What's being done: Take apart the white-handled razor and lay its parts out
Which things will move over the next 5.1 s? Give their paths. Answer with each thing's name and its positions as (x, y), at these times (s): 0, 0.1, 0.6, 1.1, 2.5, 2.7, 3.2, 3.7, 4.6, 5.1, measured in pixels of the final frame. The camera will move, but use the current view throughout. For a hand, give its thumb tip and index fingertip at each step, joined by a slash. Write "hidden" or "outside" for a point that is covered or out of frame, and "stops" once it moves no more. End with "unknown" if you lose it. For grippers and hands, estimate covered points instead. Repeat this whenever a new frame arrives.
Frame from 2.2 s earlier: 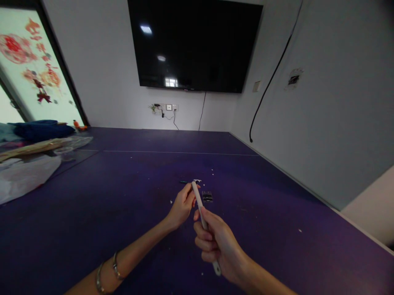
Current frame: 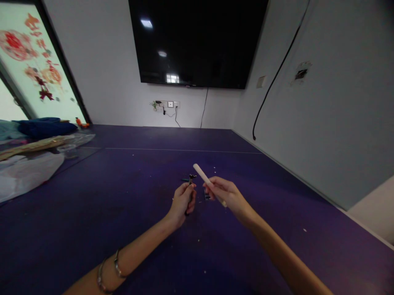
white-handled razor: (190, 187) (189, 190) (193, 195) (192, 193) (195, 183) (195, 186) (195, 186) (195, 189) (194, 191) (190, 188)
white toothbrush: (211, 186) (212, 178) (210, 186) (212, 186) (225, 177) (222, 179) (222, 180) (217, 185) (221, 176) (222, 192)
left hand: (195, 184)/(195, 188) (194, 186)/(194, 189) (196, 196)/(197, 197) (196, 194)/(196, 196) (199, 187)/(201, 188) (199, 188)/(203, 189) (198, 189)/(202, 189) (200, 192)/(205, 191) (195, 186)/(199, 185) (192, 182)/(195, 181)
right hand: (208, 184)/(206, 188) (210, 179)/(209, 183) (206, 185)/(208, 191) (208, 185)/(210, 193) (221, 176)/(221, 184) (218, 179)/(220, 188) (217, 181)/(218, 189) (214, 186)/(216, 193) (220, 179)/(215, 178) (215, 178)/(217, 189)

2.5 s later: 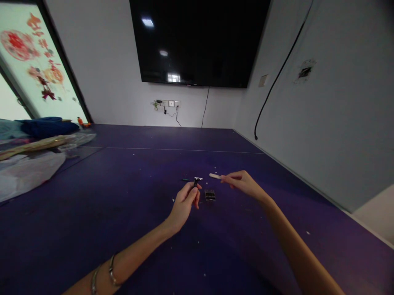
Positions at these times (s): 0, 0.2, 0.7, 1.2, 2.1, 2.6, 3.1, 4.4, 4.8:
white-handled razor: (196, 184) (195, 187) (195, 187) (196, 190) (194, 192) (191, 189) (190, 189) (192, 193) (192, 194)
white toothbrush: (226, 179) (223, 181) (223, 182) (218, 187) (222, 178) (223, 193) (204, 218) stops
left hand: (199, 188)/(201, 190) (200, 189)/(203, 190) (199, 190)/(202, 190) (201, 193)/(205, 192) (195, 187)/(199, 186) (193, 183)/(196, 182) (193, 183)/(196, 182) (196, 187)/(198, 187) (196, 187)/(199, 187)
right hand: (222, 177)/(222, 185) (219, 180)/(220, 189) (218, 183)/(219, 190) (214, 187)/(217, 195) (221, 180)/(216, 179) (216, 179)/(218, 190) (203, 202)/(205, 207) (213, 195)/(209, 193) (213, 194)/(210, 195)

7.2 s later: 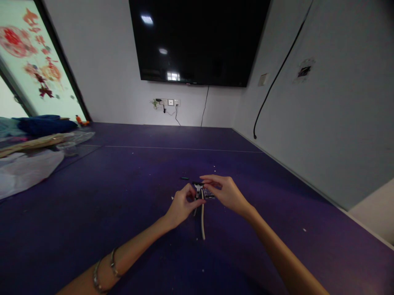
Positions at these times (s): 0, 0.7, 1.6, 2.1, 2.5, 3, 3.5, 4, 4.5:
white-handled razor: (197, 199) (197, 200) (198, 201) (197, 199) (193, 195) (188, 193) (190, 193) (190, 202) (189, 204)
razor blade cartridge with green strip: (198, 183) (199, 183) (199, 182) (199, 181) (200, 178) (188, 171) (191, 172) (192, 188) (192, 187)
left hand: (205, 201)/(193, 198) (205, 201)/(194, 199) (207, 200)/(194, 199) (205, 198)/(195, 198) (199, 190)/(197, 190) (191, 180)/(196, 179) (189, 176)/(193, 178) (170, 164)/(173, 167) (170, 165)/(173, 167)
right hand: (206, 186)/(198, 178) (208, 185)/(205, 184) (209, 185)/(210, 186) (208, 185)/(211, 185) (208, 183)/(209, 176) (194, 193)/(195, 197) (190, 199)/(193, 207) (193, 203)/(197, 212) (193, 205)/(198, 211)

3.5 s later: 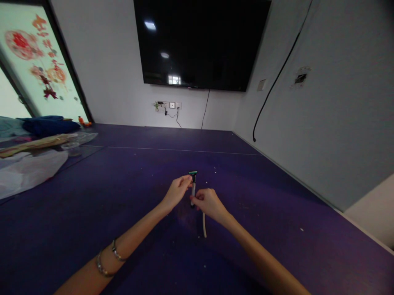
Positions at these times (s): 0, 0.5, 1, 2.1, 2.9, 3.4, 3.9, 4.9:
white-handled razor: (193, 191) (192, 200) (192, 202) (196, 203) stops
dark razor blade cartridge: (186, 178) (186, 178) (186, 178) (186, 179) (193, 175) (201, 188) (202, 187) (212, 191)
razor blade cartridge with green strip: (193, 173) (193, 188) (193, 188) (193, 188) (193, 188) hidden hidden hidden
left hand: (192, 177)/(194, 179) (173, 164)/(176, 168) (172, 166)/(176, 168) (185, 179)/(186, 180) (191, 177)/(192, 179) (198, 188)/(198, 190) (200, 186)/(199, 192) (208, 200)/(212, 185)
right hand: (192, 198)/(195, 207) (194, 203)/(198, 211) (195, 205)/(199, 211) (222, 191)/(223, 199) (217, 187)/(213, 185) (208, 187)/(202, 185) (207, 188)/(202, 187) (216, 192)/(213, 191)

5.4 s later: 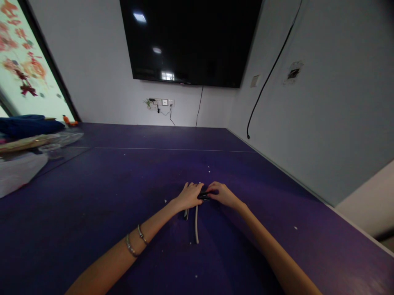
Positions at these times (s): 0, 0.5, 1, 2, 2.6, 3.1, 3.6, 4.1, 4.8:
white-handled razor: (186, 213) (186, 213) (186, 213) (186, 206) (194, 195) (220, 195) (263, 201) (266, 204) (276, 212)
white toothbrush: (196, 219) (196, 219) (196, 219) (196, 219) (196, 219) (196, 219) (197, 216) (196, 215) (233, 213)
razor blade cartridge with green strip: hidden hidden hidden (186, 188) (195, 178) (215, 175) (252, 186) stops
left hand: (202, 201)/(205, 186) (202, 201)/(205, 186) (202, 195)/(203, 182) (190, 205)/(184, 209) (195, 199)/(191, 201) (200, 209)/(195, 213) (199, 214)/(193, 218) (196, 210)/(192, 215) (225, 211)/(217, 210)
right hand: (208, 195)/(205, 194) (208, 195)/(205, 194) (211, 192)/(208, 191) (211, 186)/(207, 188) (195, 188)/(196, 185) (216, 187)/(215, 185) (259, 196)/(255, 195) (253, 192)/(250, 192) (223, 191)/(221, 189)

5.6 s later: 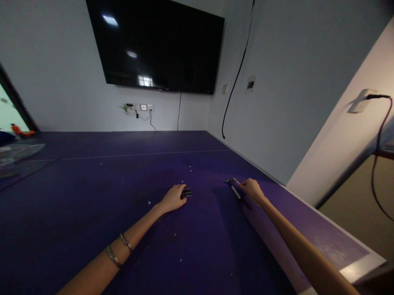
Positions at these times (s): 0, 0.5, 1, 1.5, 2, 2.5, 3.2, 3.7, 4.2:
clear razor cartridge case: (186, 193) (186, 192) (196, 190) (210, 199) (234, 183) (248, 188) (247, 189) (247, 188) hidden
left hand: (185, 198)/(187, 186) (183, 197)/(185, 186) (193, 196)/(195, 183) (208, 208)/(210, 190) (198, 201)/(199, 187) (189, 200)/(191, 190) (186, 203)/(190, 196) (179, 200)/(183, 193) (143, 193)/(145, 188)
right hand: (240, 186)/(241, 189) (238, 187)/(239, 189) (224, 186)/(222, 176) (216, 210)/(208, 194) (237, 190)/(231, 179) (254, 192)/(246, 186) (252, 191)/(243, 186) (251, 185)/(241, 179) (217, 183)/(210, 177)

